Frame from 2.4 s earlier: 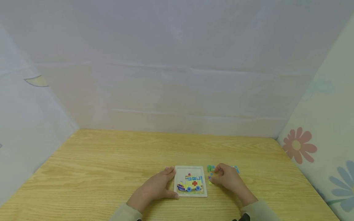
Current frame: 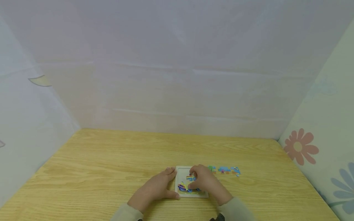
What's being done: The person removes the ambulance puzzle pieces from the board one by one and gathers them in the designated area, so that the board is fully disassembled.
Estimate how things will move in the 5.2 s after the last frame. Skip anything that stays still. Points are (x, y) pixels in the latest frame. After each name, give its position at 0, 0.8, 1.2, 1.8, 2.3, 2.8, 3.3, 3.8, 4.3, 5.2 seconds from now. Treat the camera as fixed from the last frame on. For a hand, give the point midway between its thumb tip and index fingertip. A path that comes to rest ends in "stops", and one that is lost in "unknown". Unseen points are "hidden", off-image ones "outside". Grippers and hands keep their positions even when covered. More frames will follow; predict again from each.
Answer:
puzzle piece with red siren and window: (190, 180) (190, 179) (190, 179) (190, 178) (191, 176) (196, 174) (207, 173) (217, 175) (225, 178) (227, 182)
right hand: (184, 181) (185, 183) (185, 182) (184, 180) (186, 175) (191, 170) (203, 169) (213, 172) (221, 174) (224, 180)

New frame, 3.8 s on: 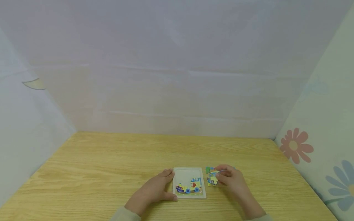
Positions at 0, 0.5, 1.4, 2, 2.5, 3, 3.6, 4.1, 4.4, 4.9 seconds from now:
puzzle piece with red siren and window: (214, 176) (222, 178) (224, 182) stops
right hand: (210, 172) (219, 175) (221, 180) (222, 181) (222, 176) (217, 170) (201, 172) (189, 180) (187, 183) (188, 184)

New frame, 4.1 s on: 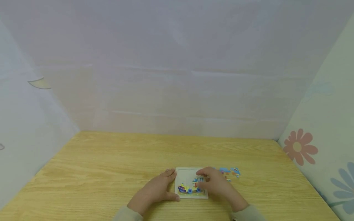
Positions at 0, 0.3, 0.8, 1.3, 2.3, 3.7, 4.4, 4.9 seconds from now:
puzzle piece with windows and red cross: (198, 180) (198, 181) (198, 181) (197, 181) (198, 181) (211, 176) (227, 178) (238, 181)
right hand: (191, 180) (189, 183) (190, 184) (191, 183) (192, 182) (205, 172) (223, 174) (231, 178)

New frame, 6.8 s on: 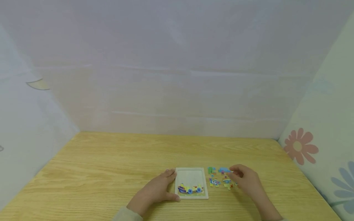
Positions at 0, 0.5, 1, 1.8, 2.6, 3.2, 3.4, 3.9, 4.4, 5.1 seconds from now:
puzzle piece with purple ambulance bumper: (183, 190) (183, 190) (183, 190) (183, 190) (182, 189) (183, 188) (183, 188) (189, 184) (200, 186) (214, 194)
right hand: (224, 172) (206, 174) (191, 179) (178, 189) (178, 191) (178, 190) (177, 186) (183, 180) (195, 182) (208, 189)

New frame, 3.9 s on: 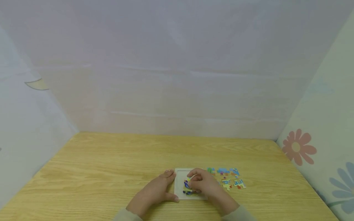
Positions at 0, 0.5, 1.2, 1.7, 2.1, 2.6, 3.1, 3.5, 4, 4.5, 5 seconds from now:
puzzle piece with purple ambulance bumper: (188, 185) (199, 187) (213, 194) (216, 198) stops
right hand: (183, 181) (194, 183) (207, 189) (210, 193) (210, 193) (211, 194) (210, 188) (203, 184) (188, 188) (183, 191) (184, 191)

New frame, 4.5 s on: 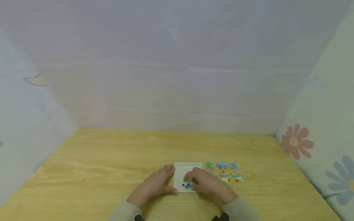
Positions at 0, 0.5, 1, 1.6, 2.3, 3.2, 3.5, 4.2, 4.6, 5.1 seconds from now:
puzzle piece with blue front wheel: (188, 185) (188, 185) (190, 181) (192, 179) (209, 180) (225, 189) stops
right hand: (183, 185) (184, 185) (187, 180) (188, 175) (204, 175) (222, 184) (223, 184) (224, 185) (223, 181) (219, 171)

